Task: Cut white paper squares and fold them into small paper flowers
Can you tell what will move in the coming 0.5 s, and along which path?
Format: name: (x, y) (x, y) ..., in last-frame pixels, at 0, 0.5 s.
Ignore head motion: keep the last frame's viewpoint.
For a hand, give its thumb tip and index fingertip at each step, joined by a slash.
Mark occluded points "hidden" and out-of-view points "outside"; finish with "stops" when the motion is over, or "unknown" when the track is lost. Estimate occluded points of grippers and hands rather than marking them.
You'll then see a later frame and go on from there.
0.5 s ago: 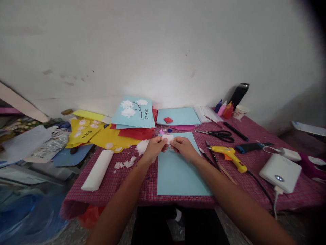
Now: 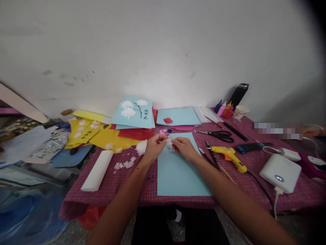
left hand: (166, 141)/(167, 137) (171, 145)/(172, 143)

